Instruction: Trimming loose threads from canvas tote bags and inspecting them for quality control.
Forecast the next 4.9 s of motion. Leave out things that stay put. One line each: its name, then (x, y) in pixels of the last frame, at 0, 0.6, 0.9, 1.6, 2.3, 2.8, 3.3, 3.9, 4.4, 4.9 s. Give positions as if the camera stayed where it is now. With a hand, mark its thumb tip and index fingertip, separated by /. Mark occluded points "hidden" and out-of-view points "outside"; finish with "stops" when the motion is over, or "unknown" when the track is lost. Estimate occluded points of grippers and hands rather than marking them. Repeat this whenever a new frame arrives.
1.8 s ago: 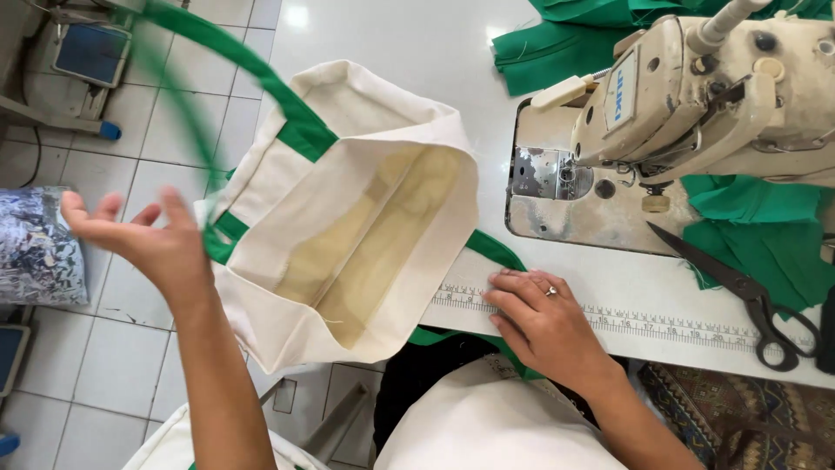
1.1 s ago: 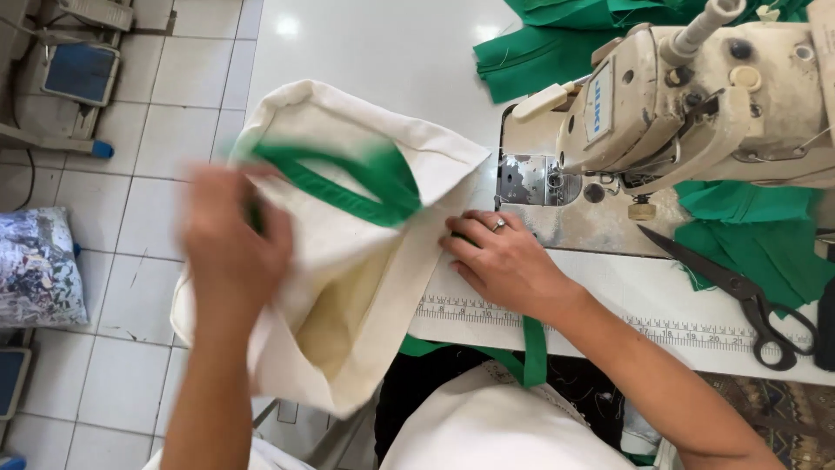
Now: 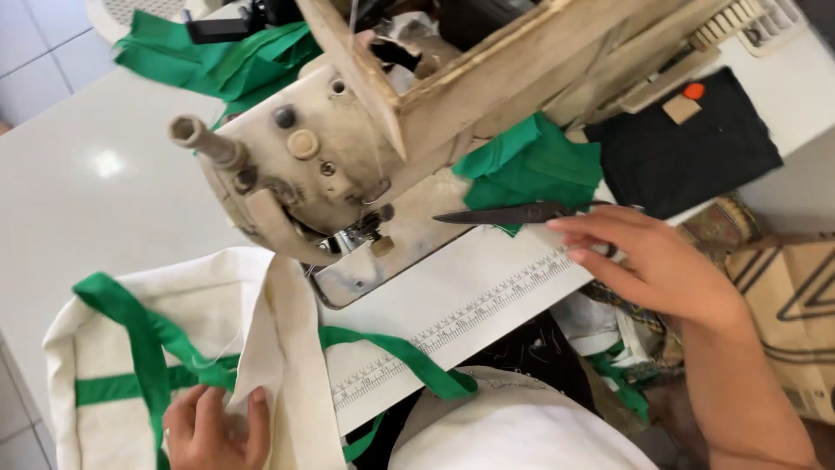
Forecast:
white canvas tote bag with green handles: (189, 372) (181, 429) (176, 435) (188, 425) (188, 425) (189, 387) (203, 425) (188, 441) (185, 433) (180, 434)
small brown cardboard template: (680, 108) (680, 108) (680, 108) (680, 108) (680, 108) (680, 108) hidden hidden (308, 360) (296, 363)
left hand: (258, 390)/(222, 390) (222, 380)/(233, 388) (260, 369)/(243, 388) (252, 361)/(267, 368) (283, 354)/(275, 340) (309, 361)/(284, 337) (334, 366)/(309, 338) (339, 395)/(317, 370) (319, 392)/(313, 387) (315, 396)/(316, 370)
right hand: (578, 255)/(548, 225) (277, 288)/(238, 298) (267, 292)/(233, 297) (277, 290)/(269, 290) (269, 277)/(253, 263) (632, 206)/(626, 190) (694, 106)/(697, 93) (449, 345)/(427, 327) (321, 343)/(314, 331) (322, 346)/(313, 336)

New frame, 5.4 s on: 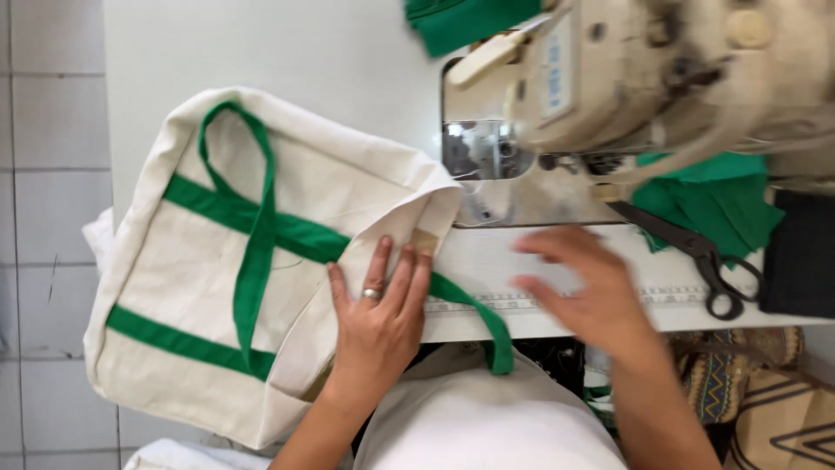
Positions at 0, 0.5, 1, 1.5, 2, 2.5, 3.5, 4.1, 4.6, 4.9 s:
white canvas tote bag with green handles: (267, 261) (292, 233) (264, 261) (246, 263) (244, 259) (251, 266) (248, 265) (244, 262) (235, 254) (237, 250)
small brown cardboard template: (424, 243) (459, 230) (426, 234) (414, 238) (413, 244) (413, 250) (422, 261) (371, 239) (376, 243) (379, 240)
orange tailor's chalk: hidden hidden hidden (430, 217) (422, 222) (414, 227) hidden (438, 206) (429, 210) (430, 207)
left hand: (415, 294)/(426, 257) (421, 292)/(439, 250) (414, 280)/(435, 242) (414, 289)/(425, 250) (411, 286)/(421, 250) (415, 287)/(425, 254) (403, 295)/(393, 260) (381, 285)/(382, 267) (367, 281)/(373, 263) (363, 277)/(371, 256)
right hand: (526, 271)/(526, 243) outside (800, 262)/(812, 245) (426, 221)/(416, 215) (425, 229)/(416, 227) (411, 227)/(403, 220) (429, 260)/(431, 236) (383, 233)/(389, 229) (386, 229)/(394, 232) (388, 231)/(397, 231)

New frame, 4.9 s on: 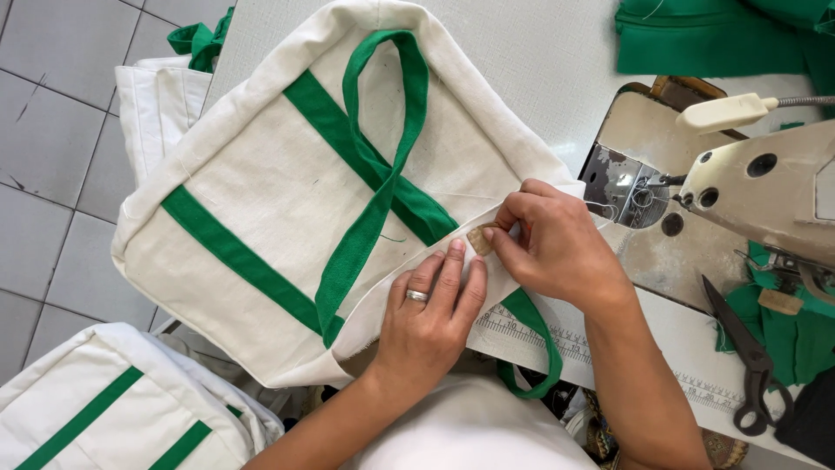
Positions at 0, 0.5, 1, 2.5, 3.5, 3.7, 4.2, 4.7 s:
white canvas tote bag with green handles: (342, 193) (350, 195) (361, 200) (373, 205) (365, 207) (344, 209) (342, 202) (344, 200)
small brown cardboard template: (481, 240) (484, 241) (523, 227) (498, 245) (494, 238) (498, 241) (494, 234) (494, 233)
orange tailor's chalk: (538, 228) (550, 226) (562, 225) hidden hidden (536, 231) (512, 234) (546, 269)
left hand: (467, 278)/(482, 259) (469, 277)/(469, 256) (485, 266)/(454, 241) (482, 253)/(461, 217) (492, 293)/(500, 261) (494, 287)/(493, 261) (492, 282)/(503, 244) (492, 279)/(504, 241)
right hand: (492, 234)/(502, 239) (492, 236)/(503, 238) (523, 221)/(523, 234) (499, 245)/(514, 241) (490, 245)/(505, 201) (547, 230)/(518, 213) (516, 233)/(513, 223) (513, 237)/(509, 234)

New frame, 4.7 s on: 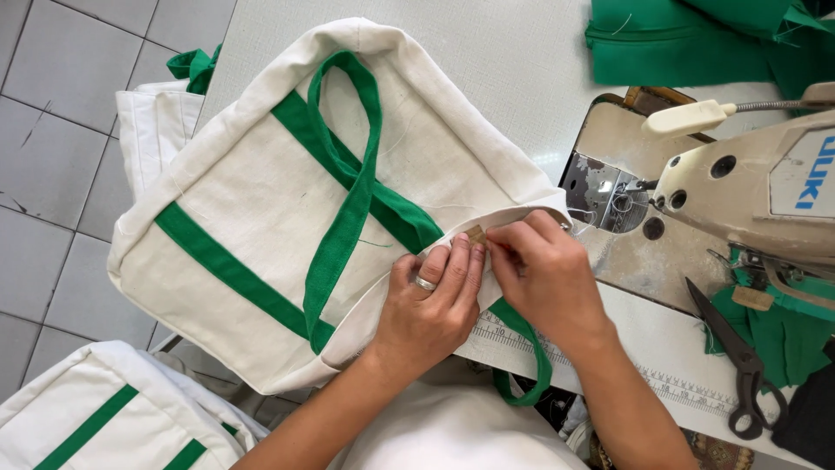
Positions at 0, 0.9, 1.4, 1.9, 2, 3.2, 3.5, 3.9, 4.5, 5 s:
white canvas tote bag with green handles: (329, 209) (344, 231) (339, 196) (353, 128) (352, 125) (356, 137) (345, 142) (344, 140) (337, 150) (325, 160)
small brown cardboard template: (475, 238) hidden hidden hidden hidden (499, 294) (493, 293) (470, 284) (427, 269) (424, 282)
orange tailor's chalk: (526, 272) (589, 335) (678, 366) (657, 374) (652, 377) hidden hidden hidden hidden hidden
left hand: (475, 283)/(485, 245) (472, 276)/(472, 245) (465, 196)/(465, 121) (491, 82)/(500, 58) (493, 73)/(502, 58) (447, 318)/(444, 289) (437, 306)/(440, 288) (423, 311)/(439, 290) (438, 323)/(438, 290) (437, 342)/(421, 292)
right hand: (494, 241)/(491, 239) (611, 334)/(595, 323) (697, 363)/(678, 349) (677, 373)/(656, 359) (675, 374)/(654, 363) (545, 268)/(533, 249) (499, 295)/(503, 271) (484, 271)/(476, 270) (439, 247)/(443, 250) (439, 264)/(448, 254)

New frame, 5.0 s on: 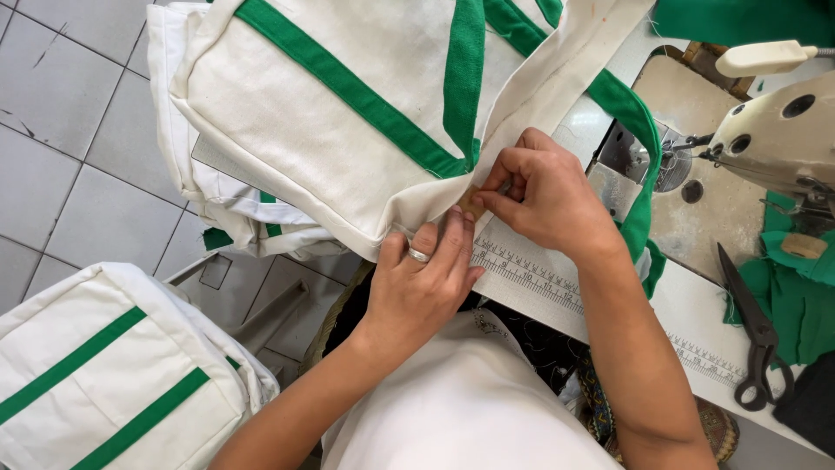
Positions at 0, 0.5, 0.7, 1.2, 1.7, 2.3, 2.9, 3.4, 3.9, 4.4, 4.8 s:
white canvas tote bag with green handles: (391, 59) (394, 59) (393, 57) (395, 60) (394, 61) (412, 57) (415, 54) (417, 47) (430, 45) (438, 20) (421, 10)
small brown cardboard template: (472, 204) (477, 200) (468, 207) (464, 208) (460, 209) (464, 219) (489, 210) (441, 193) (431, 180) (424, 168) (394, 155)
orange tailor's chalk: hidden (505, 192) (479, 198) (475, 195) (471, 192) (507, 200) (544, 208) (497, 195) (488, 187) (506, 180) hidden
left hand: (481, 262)/(467, 214) (477, 252)/(470, 214) (476, 259)/(470, 220) (466, 269)/(463, 234) (456, 264)/(461, 236) (468, 223)/(444, 195) (397, 182)/(426, 160) (402, 176)/(434, 156) (402, 174)/(436, 152) (417, 170)/(421, 146) (386, 161)/(387, 132)
right hand: (480, 198)/(490, 188) (498, 198)/(496, 164) (468, 205)/(473, 183) (455, 208)/(461, 201) (477, 192)/(485, 190) (476, 220)/(480, 198) (500, 222)/(506, 209) (446, 194)/(454, 163) (436, 179)/(454, 161) (442, 174)/(455, 139) (415, 161)/(399, 114)

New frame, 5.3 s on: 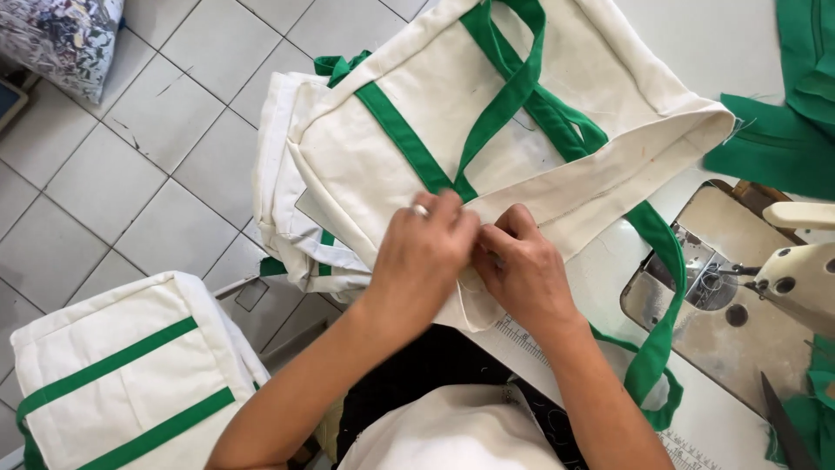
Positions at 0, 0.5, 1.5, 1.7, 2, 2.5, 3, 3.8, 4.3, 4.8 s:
white canvas tote bag with green handles: (502, 124) (498, 125) (493, 121) (496, 119) (491, 122) (489, 126) (491, 122) (480, 149) (473, 147) (473, 145)
small brown cardboard template: (458, 234) (450, 233) (451, 231) (450, 232) (451, 233) (446, 235) (448, 234) (445, 235) (431, 246) (435, 242)
left hand: (467, 245)/(469, 228) (472, 307)/(457, 255) (484, 300)/(448, 244) (484, 296)/(448, 244) (479, 293)/(448, 243) (474, 296)/(444, 245) (472, 293)/(445, 262) (470, 288)/(437, 245) (459, 289)/(432, 249) (450, 302)/(433, 268)
right hand: (482, 247)/(476, 243) (472, 245)/(466, 243) (470, 246)/(465, 226) (474, 245)/(467, 226) (474, 246)/(466, 227) (468, 249)/(461, 230) (468, 246)/(466, 233) (504, 254)/(501, 232) (437, 239)/(429, 230) (431, 235)/(429, 233)

